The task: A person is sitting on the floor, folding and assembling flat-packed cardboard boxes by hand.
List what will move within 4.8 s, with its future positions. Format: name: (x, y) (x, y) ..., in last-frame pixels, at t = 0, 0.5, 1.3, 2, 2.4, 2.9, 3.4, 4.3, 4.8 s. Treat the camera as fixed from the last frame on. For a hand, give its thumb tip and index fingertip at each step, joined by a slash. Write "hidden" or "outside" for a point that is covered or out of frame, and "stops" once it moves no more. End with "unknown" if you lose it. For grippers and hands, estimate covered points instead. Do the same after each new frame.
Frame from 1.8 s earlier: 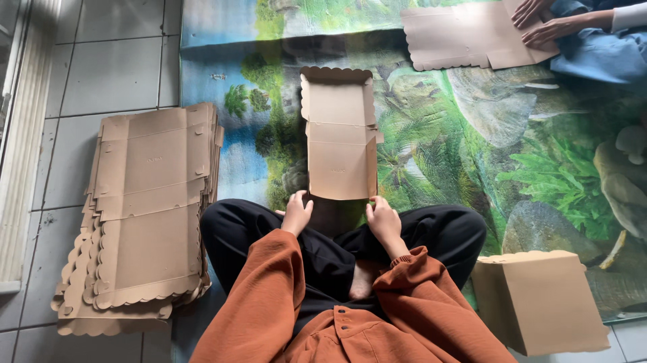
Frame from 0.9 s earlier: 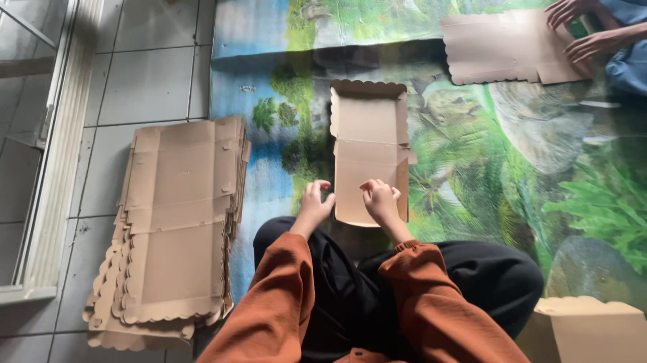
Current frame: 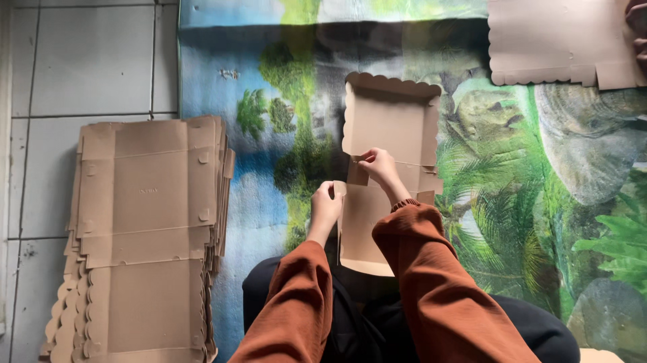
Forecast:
brown cardboard box with scalloped lid: (389, 171) (394, 179) (392, 184) (392, 186) (390, 183) (384, 191) (379, 188) (374, 196) (375, 194)
left hand: (339, 193)/(335, 185) (346, 192)/(340, 185) (340, 191)/(331, 189) (345, 190)/(337, 191) (342, 192)/(335, 193) (333, 195)/(328, 199) (329, 199)/(324, 198) (335, 209)/(334, 213) (336, 206)/(331, 203)
right hand: (361, 164)/(363, 157) (356, 184)/(356, 185) (346, 202)/(348, 199) (345, 192)/(344, 192) (340, 194)/(341, 189) (338, 193)/(341, 193) (337, 195)/(338, 193) (422, 259)/(416, 240) (416, 261)/(426, 244)

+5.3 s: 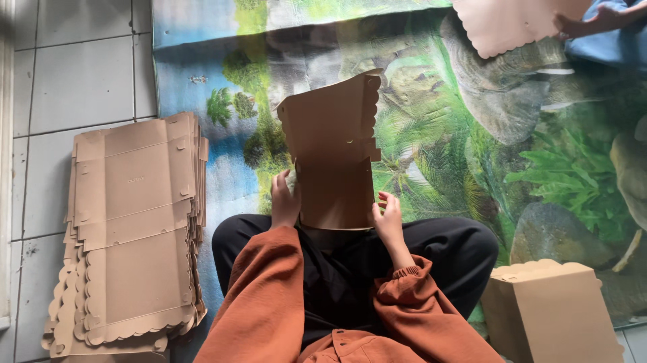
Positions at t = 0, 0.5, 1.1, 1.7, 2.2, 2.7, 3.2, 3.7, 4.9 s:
brown cardboard box with scalloped lid: (334, 157) (334, 157) (333, 156) (331, 157) (330, 155) (331, 153) (327, 150) (329, 149) (320, 150)
left hand: (297, 183)/(289, 170) (352, 234)/(351, 221) (350, 240)/(345, 221) (348, 244)/(348, 232) (341, 231)/(347, 229) (341, 231)/(349, 229) (341, 232)/(348, 229) (340, 229)/(348, 218) (351, 147)/(351, 146)
right hand: (375, 205)/(380, 193) (376, 205)/(380, 194) (387, 180)/(388, 173) (362, 143)/(388, 151) (374, 165)/(377, 153) (370, 161)/(372, 149) (368, 157)/(366, 137) (365, 155)/(368, 146) (358, 166)/(360, 164)

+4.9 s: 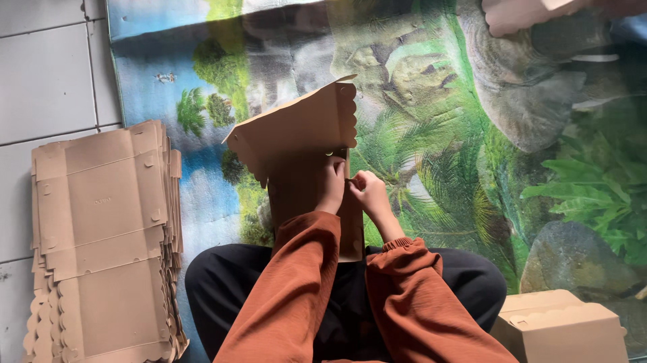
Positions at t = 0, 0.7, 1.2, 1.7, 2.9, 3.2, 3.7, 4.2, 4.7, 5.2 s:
brown cardboard box with scalloped lid: (306, 166) (308, 173) (313, 182) (311, 182) (311, 186) stops
left hand: (342, 163)/(343, 161) (340, 191)/(340, 189) (350, 201)/(349, 199) (349, 181)/(345, 181) (350, 195)/(347, 199) (349, 194)/(348, 191) (346, 199)/(345, 195) (345, 193)/(343, 188) (346, 192)/(339, 187) (341, 191)/(338, 188)
right hand: (350, 185)/(353, 182) (355, 182)/(357, 181) (346, 182)/(353, 180) (344, 196)/(347, 181) (348, 191)/(359, 186) (349, 192)/(357, 186) (346, 192)/(351, 187) (348, 190)/(355, 187) (343, 192)/(350, 187) (381, 183)/(379, 178)

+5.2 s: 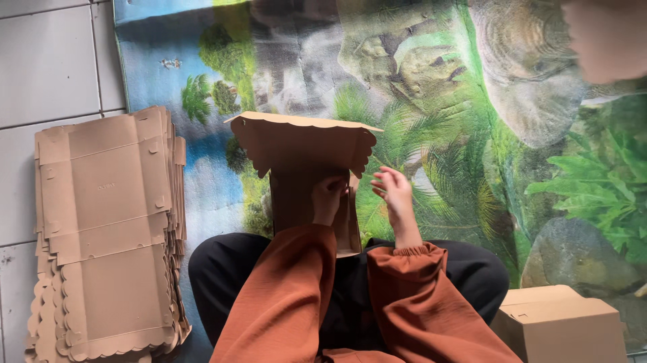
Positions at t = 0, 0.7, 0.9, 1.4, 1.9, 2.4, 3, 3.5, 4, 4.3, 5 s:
brown cardboard box with scalloped lid: (311, 175) (312, 173) (313, 172) (315, 173) (317, 175) (320, 173) (330, 157) (327, 159) (332, 154) (330, 166) (339, 187)
left hand: (345, 181)/(341, 177) (342, 179)/(344, 181) (341, 179)/(340, 181) (343, 173)/(338, 176) (342, 178)/(339, 180) (315, 178)/(312, 180) (294, 211)/(291, 198) (291, 203)/(291, 194) (298, 203)/(298, 192) (300, 202)/(299, 191) (274, 201)/(287, 201)
right hand: (385, 173)/(383, 168) (350, 184)/(354, 187) (353, 184)/(357, 186) (355, 182)/(359, 185) (352, 175)/(359, 179) (355, 180)/(362, 185) (361, 155)/(369, 163) (376, 138)/(393, 116) (372, 140)/(412, 103) (345, 141)/(346, 77) (344, 233)/(325, 213)

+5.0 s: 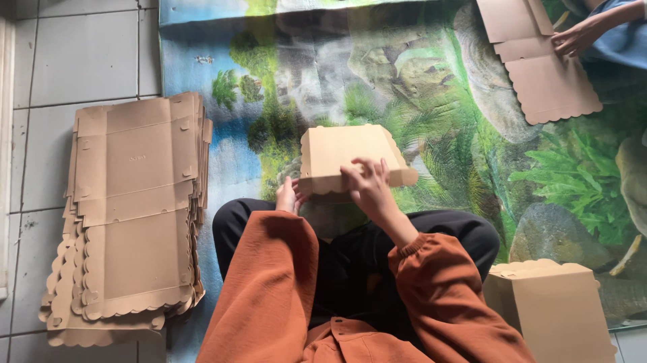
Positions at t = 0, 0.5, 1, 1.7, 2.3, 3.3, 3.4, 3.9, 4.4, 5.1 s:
brown cardboard box with scalloped lid: (350, 158) (349, 164) (357, 159) (358, 159) (357, 155) (360, 139) (360, 140) (359, 141) (357, 136) (353, 135)
left hand: (289, 176)/(299, 179) (312, 183)/(304, 179) (329, 195)/(323, 192) (335, 200)/(329, 195) (335, 193)/(327, 192) (358, 185)/(358, 185) (356, 184)/(355, 185) (351, 185)/(349, 186) (343, 175)/(344, 172) (343, 174)/(341, 171)
right hand: (355, 190)/(341, 168) (341, 217)/(340, 206) (342, 204)/(344, 201) (346, 205)/(349, 202) (346, 199)/(351, 197) (376, 182)/(382, 169) (373, 185)/(380, 169) (360, 191)/(373, 169) (365, 172)/(365, 164) (352, 174)/(354, 168)

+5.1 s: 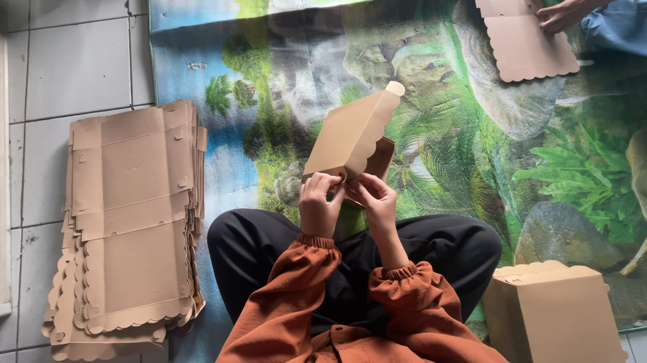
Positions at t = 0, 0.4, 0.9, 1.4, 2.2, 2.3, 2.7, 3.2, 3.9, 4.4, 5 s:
left hand: (343, 185)/(340, 182) (349, 188)/(340, 186) (338, 191)/(336, 188) (331, 189)/(333, 186) (328, 190)/(330, 186) (329, 191)/(330, 186) (335, 190)/(334, 186) (335, 186)/(336, 183) (361, 186)/(359, 182) (356, 186)/(353, 185) (354, 194)/(348, 192)
right hand: (352, 183)/(354, 177) (354, 187)/(356, 179) (346, 202)/(349, 199) (340, 188)/(340, 185) (334, 190)/(332, 183) (334, 192)/(334, 184) (339, 189)/(339, 186) (341, 186)/(338, 178) (370, 187)/(373, 179) (363, 191)/(369, 185) (364, 193)/(365, 191)

